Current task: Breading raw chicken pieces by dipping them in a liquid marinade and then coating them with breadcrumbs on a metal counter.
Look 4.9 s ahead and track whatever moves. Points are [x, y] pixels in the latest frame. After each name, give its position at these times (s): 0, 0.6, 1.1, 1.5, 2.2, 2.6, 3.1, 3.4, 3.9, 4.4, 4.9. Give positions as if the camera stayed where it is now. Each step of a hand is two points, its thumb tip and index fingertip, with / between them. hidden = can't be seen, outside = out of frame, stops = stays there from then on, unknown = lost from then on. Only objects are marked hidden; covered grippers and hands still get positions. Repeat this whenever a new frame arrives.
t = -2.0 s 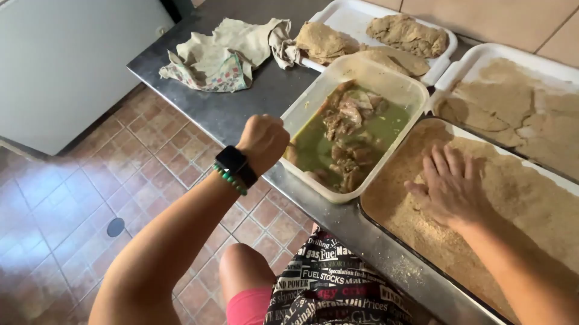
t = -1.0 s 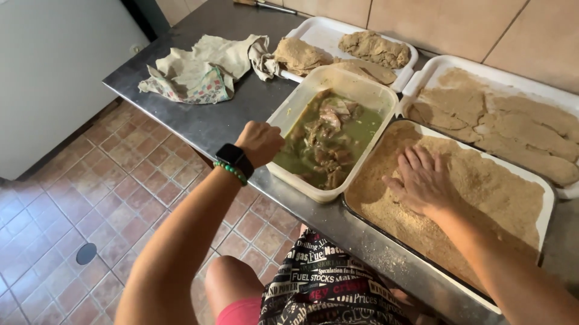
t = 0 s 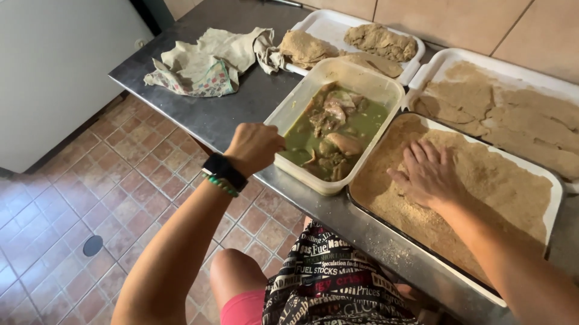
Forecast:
metal fork: [313, 145] [312, 155] [313, 128] [314, 122] [317, 113] [293, 111] [271, 143] [277, 129] [346, 115] [340, 130] [337, 128]
pink chicken fillet: [344, 144] [344, 144] [343, 139] [355, 139] [340, 104] [319, 109] [290, 148] [297, 139] [369, 108] [364, 118] [356, 118]
left hand: [278, 151]/[279, 151] [305, 151]/[305, 150] [307, 130]/[307, 129] [335, 145]/[335, 132] [309, 117]/[310, 115] [281, 117]/[281, 116] [255, 141]/[255, 140] [257, 125]/[259, 128] [329, 124]/[331, 122] [326, 139]/[327, 138] [324, 135]/[325, 135]
right hand: [391, 171]/[406, 149] [389, 169]/[405, 150] [389, 171]/[405, 149] [394, 173]/[406, 149] [390, 170]/[406, 151] [389, 171]/[405, 152] [388, 169]/[404, 152] [388, 170]/[405, 152] [372, 186]/[382, 155] [418, 170]/[422, 148] [429, 177]/[444, 161]

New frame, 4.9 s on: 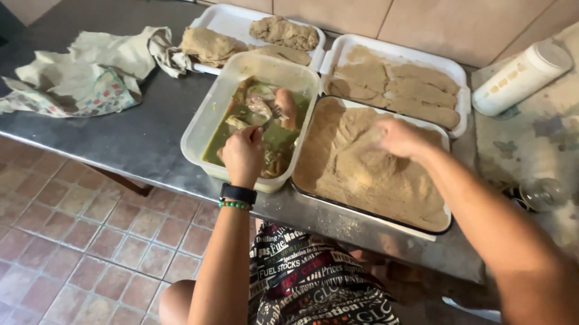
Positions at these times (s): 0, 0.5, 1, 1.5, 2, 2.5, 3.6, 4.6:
breaded chicken cutlet: [362, 158] [354, 151] [350, 159] [352, 157] [355, 147] [361, 154] [356, 154] [382, 133]
right hand: [361, 148]/[369, 132] [352, 191]/[373, 153] [351, 138]/[350, 129] [327, 135]/[339, 121] [353, 153]/[363, 143] [363, 161]/[368, 153] [336, 142]/[351, 118] [389, 132]/[391, 124]

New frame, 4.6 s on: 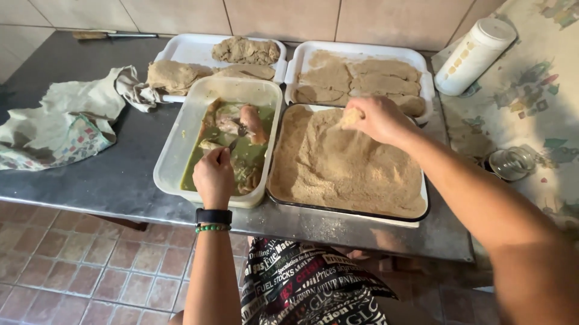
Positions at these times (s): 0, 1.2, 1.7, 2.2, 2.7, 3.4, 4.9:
breaded chicken cutlet: [346, 131] [344, 146] [339, 147] [353, 113] [334, 148] stops
right hand: [350, 128]/[351, 120] [333, 146]/[341, 128] [344, 143]/[347, 141] [354, 131]/[361, 121] [341, 194]/[359, 161] [311, 143]/[310, 123] [317, 149]/[314, 125]

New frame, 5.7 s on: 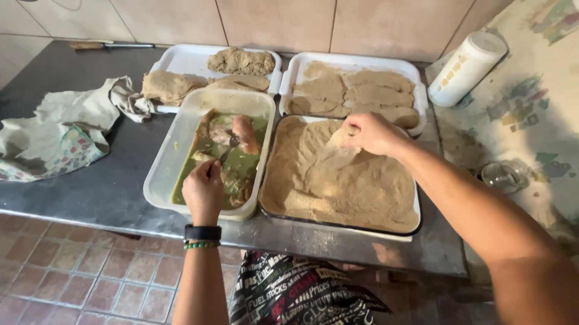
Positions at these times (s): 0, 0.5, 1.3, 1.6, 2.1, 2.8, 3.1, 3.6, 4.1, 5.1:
metal fork: [228, 151] [226, 146] [220, 141] [225, 136] [312, 143] [294, 191] [282, 193] [292, 171] [263, 161] [214, 144]
breaded chicken cutlet: [335, 152] [328, 84] [317, 88] stops
pink chicken fillet: [245, 134] [243, 128] [236, 121] [244, 110] [337, 127] [311, 173] [312, 164] [329, 135] [328, 167] [321, 165]
left hand: [217, 164]/[217, 163] [215, 161]/[215, 158] [209, 159]/[210, 155] [212, 152]/[213, 147] [293, 157]/[297, 165] [282, 201]/[284, 206] [268, 210]/[270, 207] [283, 190]/[285, 179] [242, 172]/[242, 161] [212, 166]/[210, 161]
right hand: [345, 146]/[349, 137] [324, 76]/[333, 67] [291, 149]/[296, 135] [295, 204]/[302, 176] [366, 143]/[359, 146] [321, 175]/[324, 166] [343, 151]/[344, 143] [345, 119]/[343, 112] [347, 192]/[359, 162] [300, 167]/[316, 141]

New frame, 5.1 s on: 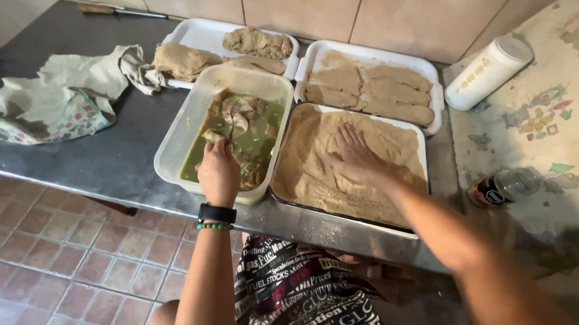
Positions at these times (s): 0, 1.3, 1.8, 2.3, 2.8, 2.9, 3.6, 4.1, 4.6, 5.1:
metal fork: [232, 125] [232, 123] [274, 140] [316, 157] [238, 125] [242, 126] [241, 130] stops
pink chicken fillet: [342, 155] [331, 154] [337, 158] [364, 136] [349, 156] [349, 156] [350, 155] [353, 158] [347, 156] [345, 150]
left hand: [228, 147]/[226, 141] [228, 146]/[226, 140] [284, 163]/[295, 154] [298, 176]/[304, 174] [233, 147]/[232, 135] [236, 147]/[236, 137] [237, 147]/[234, 138] stops
right hand: [320, 155]/[336, 131] [367, 179]/[369, 162] [335, 157]/[352, 150] [366, 140]/[373, 130] [403, 155]/[405, 162] [373, 148]/[383, 145] [332, 153]/[343, 132] [350, 169]/[358, 151] [339, 197]/[353, 153] [356, 124]/[353, 128]

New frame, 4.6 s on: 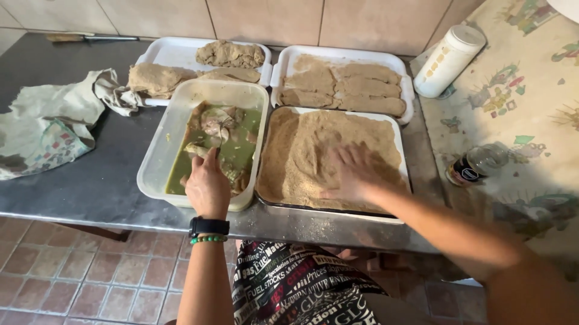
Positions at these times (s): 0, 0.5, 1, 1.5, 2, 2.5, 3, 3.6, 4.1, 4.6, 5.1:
metal fork: [219, 144] [220, 142] [200, 142] hidden hidden hidden hidden [208, 137] [226, 127] [240, 120] [223, 119]
raw chicken piece: hidden hidden hidden hidden hidden hidden [250, 119] [241, 127] [240, 127] [252, 114] [240, 109]
left hand: [218, 159]/[215, 151] [219, 159]/[215, 152] [198, 152]/[197, 148] [198, 149]/[205, 154] [198, 180]/[192, 183] [232, 139]/[232, 140] [238, 131]/[239, 133] [197, 145]/[199, 153] [227, 141]/[227, 145] [233, 127]/[234, 131] [219, 131]/[217, 127]
right hand: [321, 194]/[330, 151] [330, 123]/[328, 127] [304, 150]/[313, 134] [310, 153]/[320, 131] [308, 151]/[321, 130] [308, 148]/[320, 130] [307, 149]/[320, 131] [308, 149]/[320, 131] [307, 148]/[319, 130] [308, 148]/[319, 130] [294, 156]/[307, 135]

